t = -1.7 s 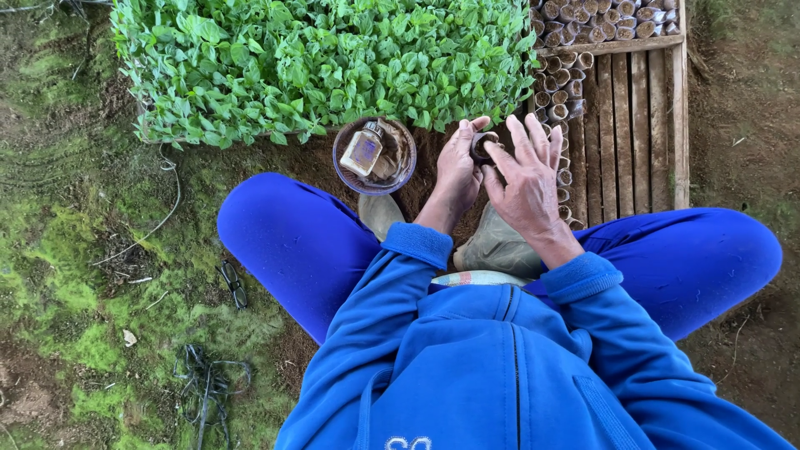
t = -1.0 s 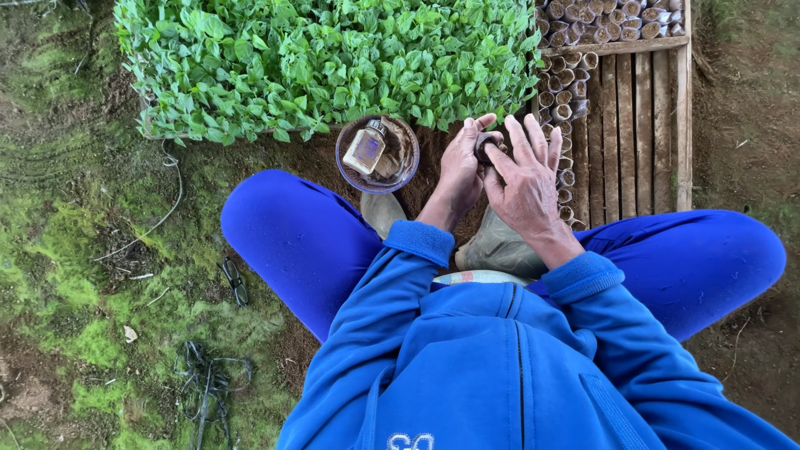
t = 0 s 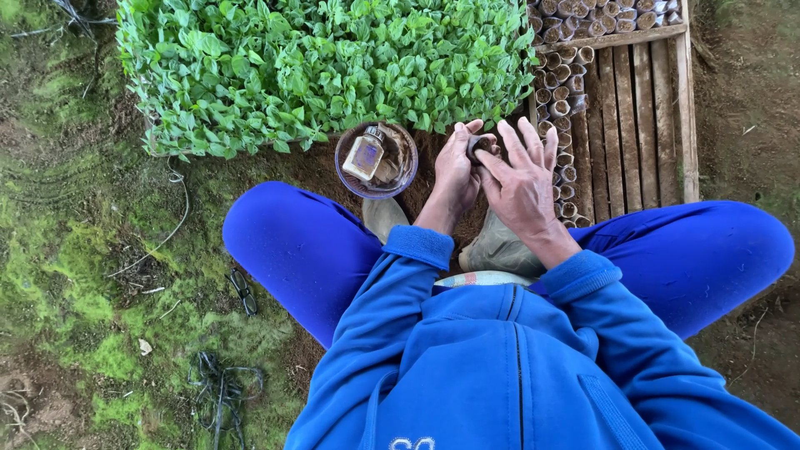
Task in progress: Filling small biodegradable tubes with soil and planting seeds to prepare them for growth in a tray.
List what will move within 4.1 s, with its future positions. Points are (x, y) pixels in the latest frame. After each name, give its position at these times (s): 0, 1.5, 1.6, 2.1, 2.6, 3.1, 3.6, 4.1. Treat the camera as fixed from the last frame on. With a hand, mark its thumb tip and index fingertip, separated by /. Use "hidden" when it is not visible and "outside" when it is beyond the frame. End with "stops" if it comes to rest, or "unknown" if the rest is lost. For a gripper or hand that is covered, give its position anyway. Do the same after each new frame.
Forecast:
soil-filled small tube: (481, 148) (487, 149) (489, 150) (456, 141) (461, 146) (465, 145) (478, 150) (479, 150)
left hand: (456, 125)/(475, 123) (465, 123)/(493, 133) (465, 123)/(492, 133) (435, 124)/(458, 121) (444, 129)/(464, 121) (448, 116)/(471, 121) (461, 120)/(482, 130) (457, 120)/(484, 127)
right hand: (483, 164)/(480, 153) (491, 168)/(498, 144) (490, 168)/(493, 146) (469, 205)/(470, 185) (455, 243)/(458, 244) (496, 184)/(488, 169) (490, 159)/(472, 139) (498, 177)/(477, 149)

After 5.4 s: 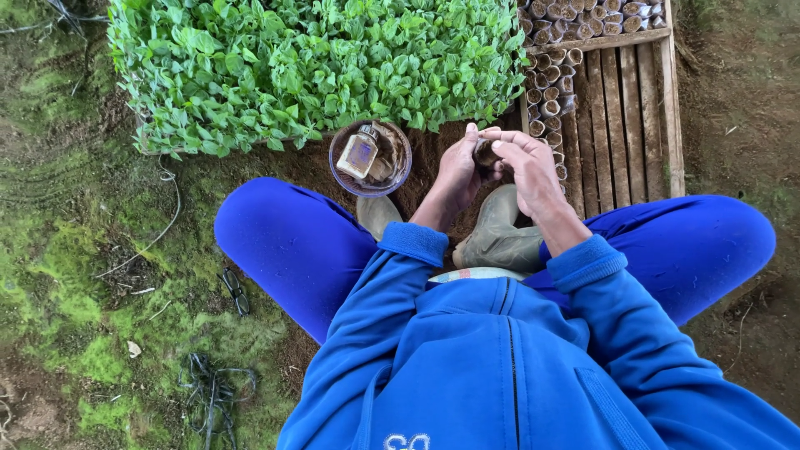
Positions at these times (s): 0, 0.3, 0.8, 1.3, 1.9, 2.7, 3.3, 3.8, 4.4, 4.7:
soil-filled small tube: (485, 153) (488, 158) (490, 156) (492, 158) (488, 171) (487, 168) (610, 59) (613, 103) (545, 155) (539, 156)
left hand: (471, 123)/(494, 130) (475, 126)/(497, 133) (474, 127)/(494, 135) (478, 126)/(498, 133) (470, 123)/(496, 144) (454, 114)/(498, 152) (507, 160)/(490, 146) (465, 177)/(445, 126) (417, 182)/(398, 133) (412, 186)/(396, 139)
right hand: (491, 144)/(486, 133) (487, 144)/(487, 135) (484, 175)/(492, 137) (488, 162)/(491, 139) (489, 193)/(485, 154) (493, 186)/(483, 156) (604, 78)/(603, 49) (605, 108)/(610, 94) (541, 158)/(550, 149) (537, 159)/(545, 151)

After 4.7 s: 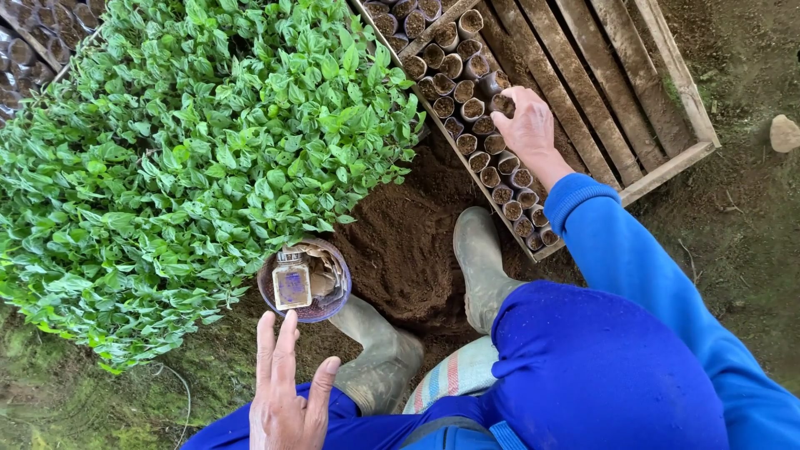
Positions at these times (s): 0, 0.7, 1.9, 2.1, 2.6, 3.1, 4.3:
soil-filled small tube: (501, 106) (492, 112) (491, 122) stops
soil-filled small tube: (492, 84) (492, 84) (491, 94) (485, 98) (483, 100) (483, 103) (484, 109)
left hand: (332, 364)/(288, 320) (340, 374)/(291, 327) (345, 377)/(300, 328) (346, 377)/(300, 327) (348, 379)/(301, 329) (351, 380)/(306, 327) (345, 394)/(291, 337)
right hand: (500, 114)/(505, 96) (498, 124)/(503, 104) (499, 100)/(497, 86) (491, 106)/(490, 92) (491, 108)/(491, 88) (489, 104)/(492, 90) (484, 115)/(486, 105)

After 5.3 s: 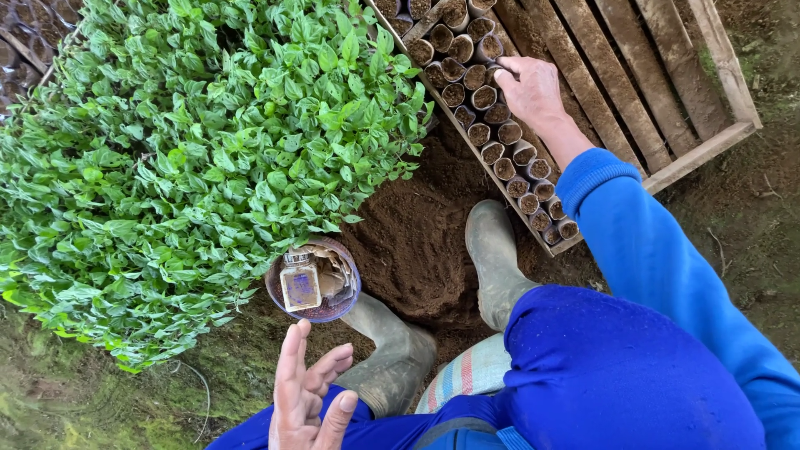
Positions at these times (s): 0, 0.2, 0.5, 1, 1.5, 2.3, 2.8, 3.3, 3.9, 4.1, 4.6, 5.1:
left hand: (352, 395)/(294, 332) (349, 399)/(294, 332) (345, 395)/(292, 331) (342, 397)/(288, 335) (342, 397)/(288, 334) (339, 395)/(288, 333) (329, 390)/(275, 335) (325, 393)/(269, 343) (285, 398)/(205, 361) (231, 414)/(133, 388) outside outside
right hand: (503, 75)/(500, 62) (500, 78)/(495, 67) (512, 74)/(503, 62) (518, 107)/(518, 85) (521, 105)/(521, 61) (516, 91)/(513, 65) (498, 77)/(502, 65) (508, 80)/(519, 51) (435, 49)/(425, 28) (351, 126)/(342, 93) (356, 246)/(350, 242) (329, 262)/(322, 242)

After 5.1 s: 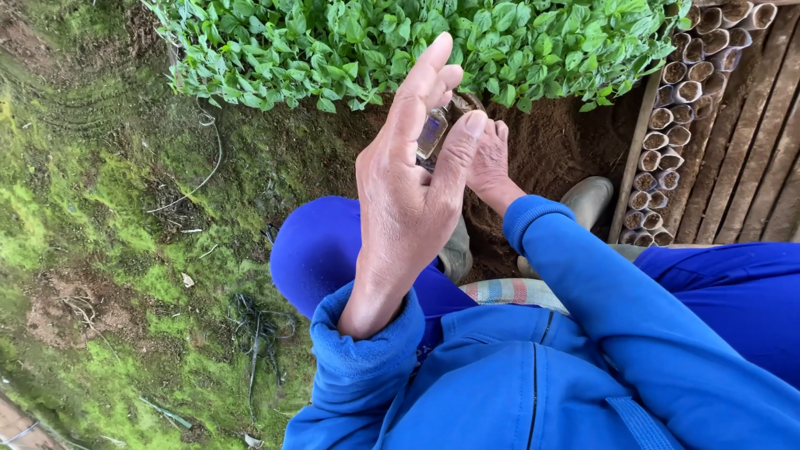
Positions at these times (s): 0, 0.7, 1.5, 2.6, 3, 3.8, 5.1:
empty tan biodegradable tube: hidden (472, 158) (508, 163) (531, 169) (523, 169) (528, 161) (542, 165)
left hand: (478, 128)/(439, 52) (512, 140)/(494, 84) (505, 157)/(505, 159) (524, 170)/(525, 165) (516, 168)/(515, 167) (522, 161)/(518, 161) (534, 169)/(532, 164)
right hand: (450, 146)/(460, 125) (491, 160)/(491, 160) (519, 167)/(521, 166) (543, 164)/(539, 169) (538, 162)/(538, 158) (513, 197)/(510, 193) (568, 186)/(553, 159)

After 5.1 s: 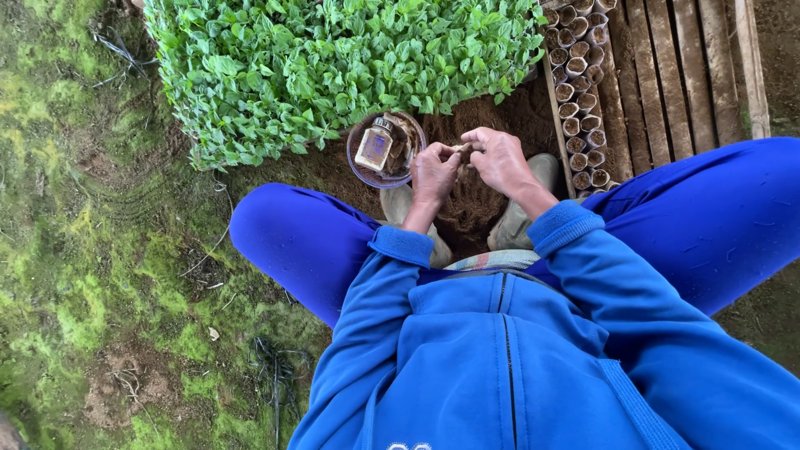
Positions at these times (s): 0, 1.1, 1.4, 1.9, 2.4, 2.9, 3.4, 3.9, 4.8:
left hand: (458, 157)/(457, 155) (452, 150)/(451, 150) (450, 149)/(451, 150) (459, 148)/(460, 148) (462, 152)/(464, 152) (438, 140)/(449, 148) (457, 143)/(471, 143) (451, 139)/(461, 136) (444, 136)/(457, 133)
right hand: (482, 158)/(463, 141) (473, 215)/(471, 194) (476, 207)/(479, 213) (470, 153)/(474, 147) (468, 155)/(473, 150) (472, 150)/(479, 149) (478, 155)/(484, 151) (488, 144)/(484, 139) (484, 154)/(454, 140)

